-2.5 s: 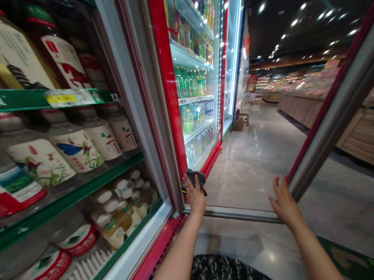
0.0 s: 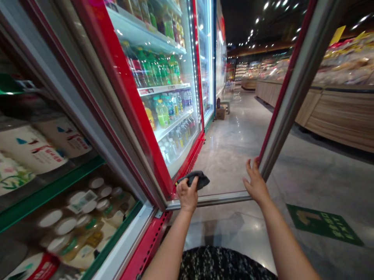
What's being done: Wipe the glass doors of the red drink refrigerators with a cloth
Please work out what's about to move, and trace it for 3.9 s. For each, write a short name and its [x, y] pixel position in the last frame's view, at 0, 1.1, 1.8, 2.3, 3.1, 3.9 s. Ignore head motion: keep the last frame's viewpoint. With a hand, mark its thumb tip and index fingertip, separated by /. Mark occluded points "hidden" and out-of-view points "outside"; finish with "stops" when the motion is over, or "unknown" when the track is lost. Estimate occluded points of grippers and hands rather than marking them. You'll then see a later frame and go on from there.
dark gray cleaning cloth: [195, 180] [235, 160] [244, 178] [246, 178] [240, 192] [217, 192]
red-framed glass refrigerator door: [202, 93] [205, 88] [205, 92] [206, 97] [204, 104] [205, 104]
left hand: [192, 187]/[197, 177] [231, 168]/[244, 162] [251, 183]/[257, 180] [251, 187]/[255, 183] [246, 196]/[252, 194] [218, 196]/[226, 195]
right hand: [245, 178]/[248, 160] [266, 181]/[258, 164] [273, 181]/[267, 166] [267, 186]/[263, 167] [262, 189]/[258, 169] [256, 188]/[255, 169]

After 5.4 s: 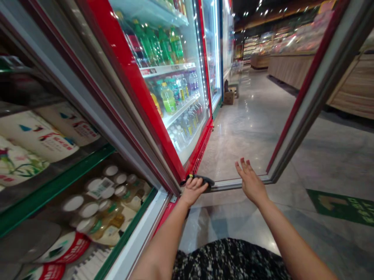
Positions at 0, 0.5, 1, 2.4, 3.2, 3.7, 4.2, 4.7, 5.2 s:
dark gray cleaning cloth: [202, 181] [185, 169] [196, 189] [187, 188] [206, 179] [188, 181] [188, 190] [192, 186] [174, 131]
red-framed glass refrigerator door: [213, 86] [215, 91] [214, 93] [215, 92] [215, 90] [216, 89] [217, 94] [217, 96] [220, 85]
left hand: [200, 185]/[206, 183] [182, 178]/[188, 170] [195, 195]/[200, 191] [193, 193]/[197, 190] [205, 184]/[214, 183] [186, 187]/[194, 181] [189, 189]/[193, 186] [189, 191]/[198, 187] [172, 139]/[184, 129]
right hand: [246, 178]/[236, 162] [245, 177]/[236, 163] [242, 176]/[235, 162] [240, 176]/[234, 159] stops

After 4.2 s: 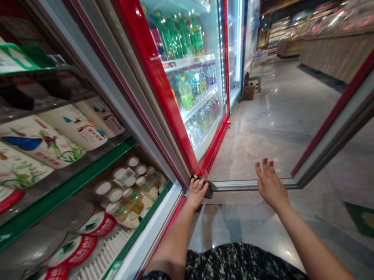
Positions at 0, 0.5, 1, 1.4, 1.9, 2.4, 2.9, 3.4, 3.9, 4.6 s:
dark gray cleaning cloth: [202, 186] [207, 182] [194, 125] [210, 169] [245, 134] [276, 120] [289, 144] [281, 168] [265, 179] [210, 186]
red-framed glass refrigerator door: [241, 86] [242, 87] [246, 75] [244, 72] [241, 58] [236, 49] [243, 50] [246, 63] [238, 76] [246, 93]
left hand: [203, 184]/[208, 182] [203, 187]/[213, 183] [191, 134]/[206, 123] [210, 175]/[220, 172] [237, 144]/[256, 136] [268, 134]/[296, 125] [284, 154]/[307, 151] [282, 178]/[296, 174] [271, 187]/[278, 185] [207, 192]/[215, 189]
right hand: [259, 178]/[258, 164] [260, 178]/[258, 163] [259, 177]/[258, 163] [260, 177]/[258, 163] [262, 178]/[257, 160] [282, 179]/[264, 164] [319, 182]/[301, 164] [323, 183]/[307, 160] [297, 186]/[279, 168] [264, 189]/[247, 177]

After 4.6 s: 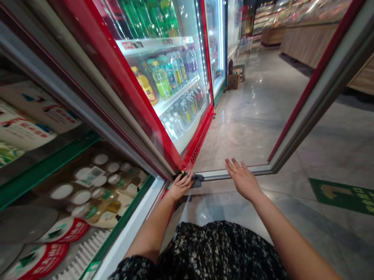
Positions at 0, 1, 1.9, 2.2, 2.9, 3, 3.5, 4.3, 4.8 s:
dark gray cleaning cloth: [191, 179] [147, 159] [124, 127] [106, 84] [223, 115] [219, 114] [260, 103] [311, 72] outside
red-framed glass refrigerator door: [219, 82] [216, 63] [224, 46] [224, 39] [198, 21] [196, 11] outside outside hidden
left hand: [188, 185]/[196, 181] [146, 164]/[157, 155] [119, 139]/[126, 116] [118, 104]/[106, 65] [219, 125]/[241, 113] [220, 127]/[240, 115] [259, 114]/[283, 106] [251, 79]/[287, 37] [302, 75]/outside
right hand: [239, 176]/[225, 166] [233, 181]/[222, 170] [234, 179]/[220, 170] [234, 179]/[219, 170] [239, 175]/[221, 164] [242, 168]/[228, 158] [267, 145]/[261, 132] [269, 92]/[271, 67] outside

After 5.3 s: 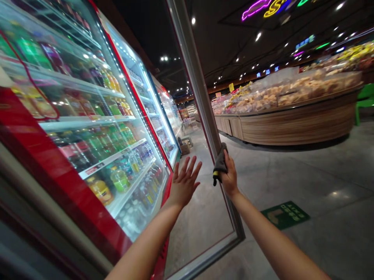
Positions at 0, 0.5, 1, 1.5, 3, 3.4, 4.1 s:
dark gray cleaning cloth: [221, 163] [231, 202] [239, 218] [234, 207] [193, 94] [175, 79] [97, 110]
red-framed glass refrigerator door: [131, 136] [140, 138] [159, 146] [151, 145] [111, 118] [98, 116] [110, 119]
left hand: [198, 182]/[202, 163] [198, 181]/[203, 162] [202, 188]/[207, 164] [202, 189]/[206, 164] [198, 198]/[196, 171] [167, 181]/[133, 154] [148, 193]/[110, 165]
right hand: [219, 165]/[224, 148] [228, 202]/[234, 187] [235, 220]/[243, 206] [235, 214]/[241, 197] [184, 107]/[163, 78] [159, 100]/[137, 77] [99, 139]/[62, 117]

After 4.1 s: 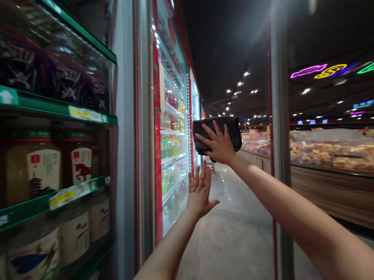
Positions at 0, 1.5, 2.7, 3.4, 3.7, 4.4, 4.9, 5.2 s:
dark gray cleaning cloth: [217, 135] [240, 157] [278, 121] [275, 67] [284, 29] outside hidden hidden
red-framed glass refrigerator door: [213, 140] [209, 140] [208, 118] [206, 55] [203, 24] outside hidden hidden
left hand: [218, 200]/[210, 170] [220, 202]/[217, 179] [269, 155]/[271, 129] [270, 99]/[271, 66] [278, 61]/[279, 26] outside unknown
right hand: [207, 150]/[200, 135] [238, 166]/[227, 156] [274, 126]/[282, 112] [270, 75]/[277, 60] [277, 38]/[284, 23] outside unknown

